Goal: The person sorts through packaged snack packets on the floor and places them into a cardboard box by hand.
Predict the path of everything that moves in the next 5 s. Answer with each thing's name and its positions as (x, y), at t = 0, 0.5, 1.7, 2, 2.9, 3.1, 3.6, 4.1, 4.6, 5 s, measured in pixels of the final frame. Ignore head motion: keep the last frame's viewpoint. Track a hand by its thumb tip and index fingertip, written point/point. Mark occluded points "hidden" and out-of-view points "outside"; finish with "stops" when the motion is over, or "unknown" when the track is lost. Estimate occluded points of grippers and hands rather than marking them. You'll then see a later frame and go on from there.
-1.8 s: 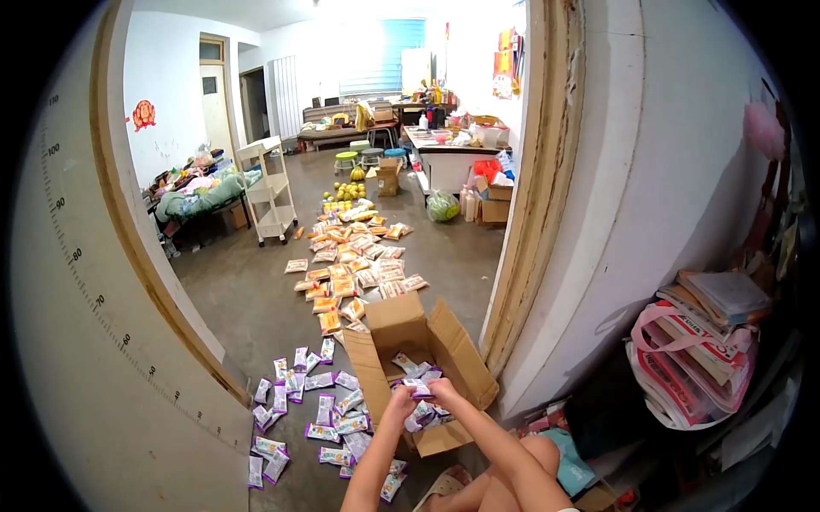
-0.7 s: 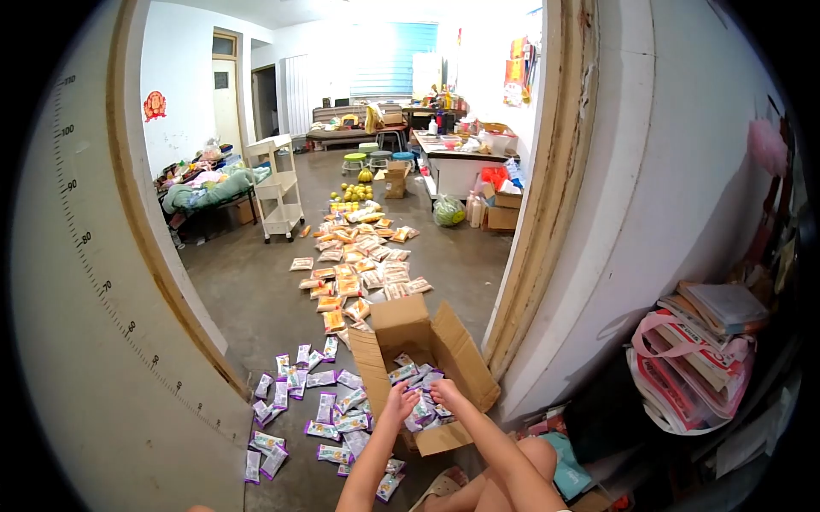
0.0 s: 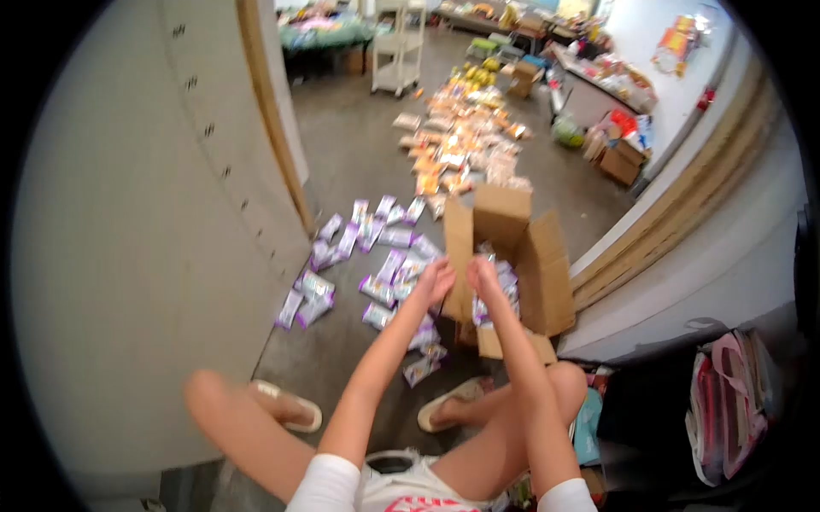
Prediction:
purple and white snack packet: (420, 370) (420, 370) (420, 408) (411, 402) (403, 316) (430, 287) (492, 279) (497, 284) (499, 290) (499, 298)
purple and white snack packet: (433, 351) (433, 351) (420, 375) (417, 375) (422, 304) (449, 280) (510, 275) (522, 288) (518, 290) (509, 304)
left hand: (445, 257)/(454, 257) (378, 291)/(383, 299) (418, 392)/(414, 391) (412, 394)/(411, 394) (403, 298)/(408, 298) (430, 274)/(437, 278) (495, 265)/(505, 273) (499, 273)/(508, 279) (498, 285)/(503, 288) (502, 286)/(507, 289)
right hand: (475, 258)/(472, 259) (405, 285)/(408, 280) (416, 374)/(431, 369) (413, 380)/(417, 383) (417, 320)/(421, 306) (446, 295)/(445, 284) (508, 287)/(506, 280) (524, 294)/(523, 289) stops

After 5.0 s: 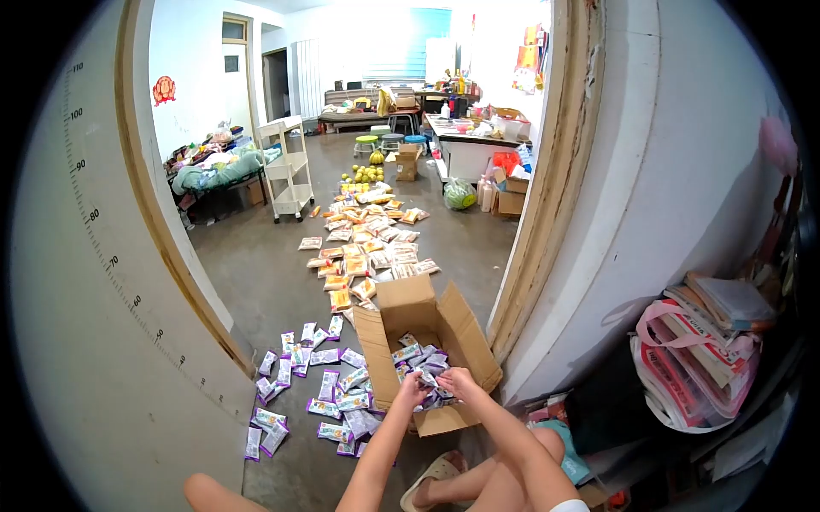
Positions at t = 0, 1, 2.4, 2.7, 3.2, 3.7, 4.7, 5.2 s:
left hand: (420, 371)/(426, 373) (420, 373)/(427, 374) (378, 365)/(370, 362) (357, 366)/(354, 363) (312, 371)/(314, 368) (266, 387)/(268, 385) (285, 418)/(287, 421) (312, 428)/(314, 434)
right hand: (444, 372)/(442, 371) (446, 363)/(442, 367) (431, 351)/(423, 359) (402, 354)/(395, 362) (366, 349)/(362, 351) (329, 355)/(328, 357) (336, 372)/(336, 377) unknown

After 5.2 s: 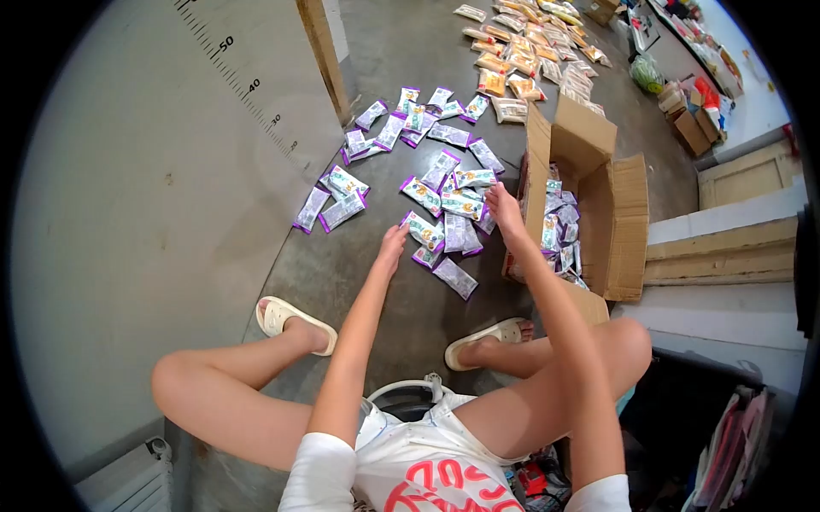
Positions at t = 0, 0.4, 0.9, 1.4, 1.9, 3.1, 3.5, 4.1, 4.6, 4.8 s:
purple and white snack packet: (422, 230) (422, 230) (422, 230) (423, 224) (425, 231) (459, 219) (524, 213) (571, 210) (613, 223) (621, 229)
purple and white snack packet: (455, 232) (455, 232) (455, 232) (450, 232) (442, 238) (488, 229) (569, 227) (599, 221) (630, 237) (638, 244)
left hand: (407, 223)/(400, 227) (429, 235)/(427, 236) (418, 224)/(416, 229) (421, 224)/(422, 224) (429, 226)/(430, 224) (472, 207)/(472, 207) (532, 194)/(538, 200) (560, 170)/(577, 190) (608, 185)/(620, 209) (618, 193)/(628, 216)

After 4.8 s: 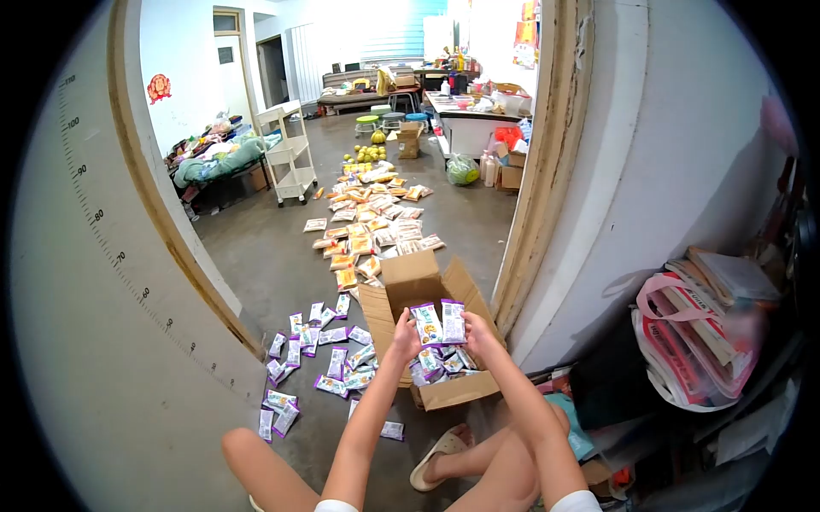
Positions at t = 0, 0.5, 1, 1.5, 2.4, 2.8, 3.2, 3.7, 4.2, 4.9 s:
purple and white snack packet: (427, 325) (434, 328) (435, 345) (430, 346) hidden hidden hidden hidden hidden hidden
purple and white snack packet: (454, 321) (458, 325) (455, 341) (446, 338) hidden hidden hidden hidden hidden hidden
purple and white snack packet: (354, 410) (354, 410) (354, 410) (354, 410) (354, 410) (354, 410) (354, 410) (354, 410) (354, 410) (368, 431)
left hand: (407, 308)/(430, 313) (417, 311)/(438, 317) (421, 333)/(438, 337) (418, 333)/(426, 339) (376, 343)/(387, 346) (354, 357)/(369, 358) (310, 377)/(326, 376) (288, 406)/(301, 407) (327, 409)/(329, 414) (368, 430)/(359, 427)
right hand: (463, 311)/(453, 317) (470, 312)/(460, 316) (463, 326)/(454, 332) (459, 325)/(454, 330) (411, 332)/(413, 331) (370, 337)/(372, 334) (330, 351)/(330, 350) (325, 355)/(329, 355) (359, 377)/(361, 377) (377, 433)/(382, 427)

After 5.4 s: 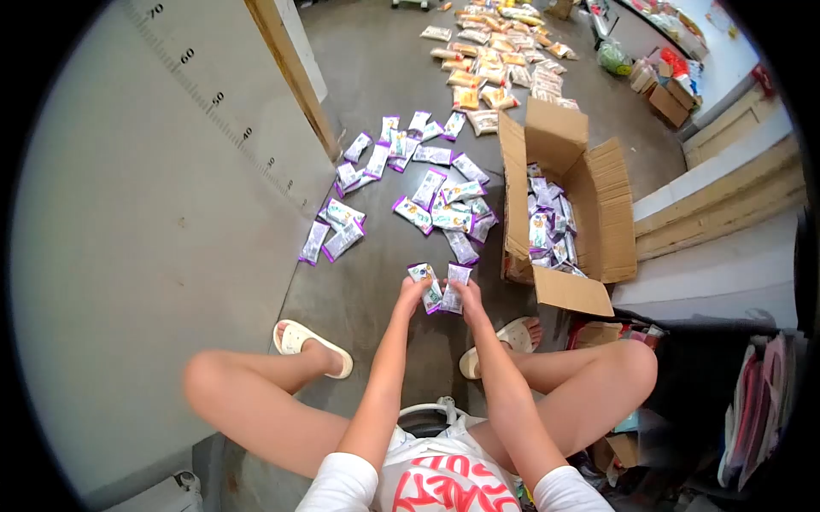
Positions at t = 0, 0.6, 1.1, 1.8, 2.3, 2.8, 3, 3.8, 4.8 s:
purple and white snack packet: (427, 287) (412, 260) (419, 250) (497, 217) (557, 247) (561, 240) hidden hidden hidden
purple and white snack packet: (455, 288) (453, 257) (453, 247) (528, 228) (574, 258) (570, 239) hidden hidden hidden
left hand: (430, 280)/(431, 276) (412, 247)/(419, 249) (408, 234)/(429, 234) (489, 196)/(509, 205) (561, 227)/(574, 240) (565, 226)/(566, 238) (564, 224)/(556, 231) (329, 191)/(349, 192) (309, 223)/(310, 225)
right hand: (454, 281)/(450, 276) (453, 255)/(449, 249) (455, 244)/(446, 243) (546, 225)/(530, 222) (597, 256)/(585, 246) (592, 247)/(578, 247) (592, 245)/(578, 244) (445, 186)/(437, 184) (345, 223)/(348, 227)

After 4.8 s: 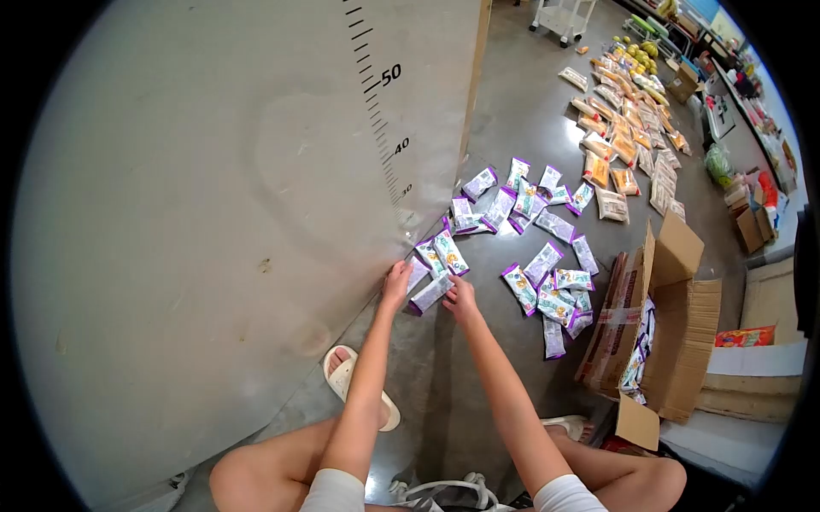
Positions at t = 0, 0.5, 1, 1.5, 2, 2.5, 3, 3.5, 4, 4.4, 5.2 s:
purple and white snack packet: (414, 274) (443, 333) (493, 330) (519, 349) (569, 350) (623, 363) (650, 372) (663, 376) (655, 378) (659, 372) (652, 365)
purple and white snack packet: (432, 293) (450, 331) (511, 341) (544, 371) (600, 381) (652, 397) (681, 416) (686, 408) (678, 406) (680, 398) (673, 385)
left hand: (410, 263)/(405, 260) (441, 307)/(446, 312) (485, 297)/(492, 307) (514, 318)/(522, 323) (572, 315)/(574, 324) (634, 333)/(628, 340) (664, 350)/(657, 353) (679, 357)/(664, 364) (672, 357)/(656, 356) (673, 353)/(654, 349) (672, 343)/(653, 335)
right hand: (450, 277)/(450, 279) (441, 320)/(441, 316) (505, 316)/(503, 309) (528, 339)/(527, 329) (588, 341)/(588, 326) (641, 350)/(638, 341) (679, 369)/(671, 362) (685, 375)/(677, 366) (680, 379)/(668, 369) (683, 379)/(669, 367) (679, 358)/(664, 346)

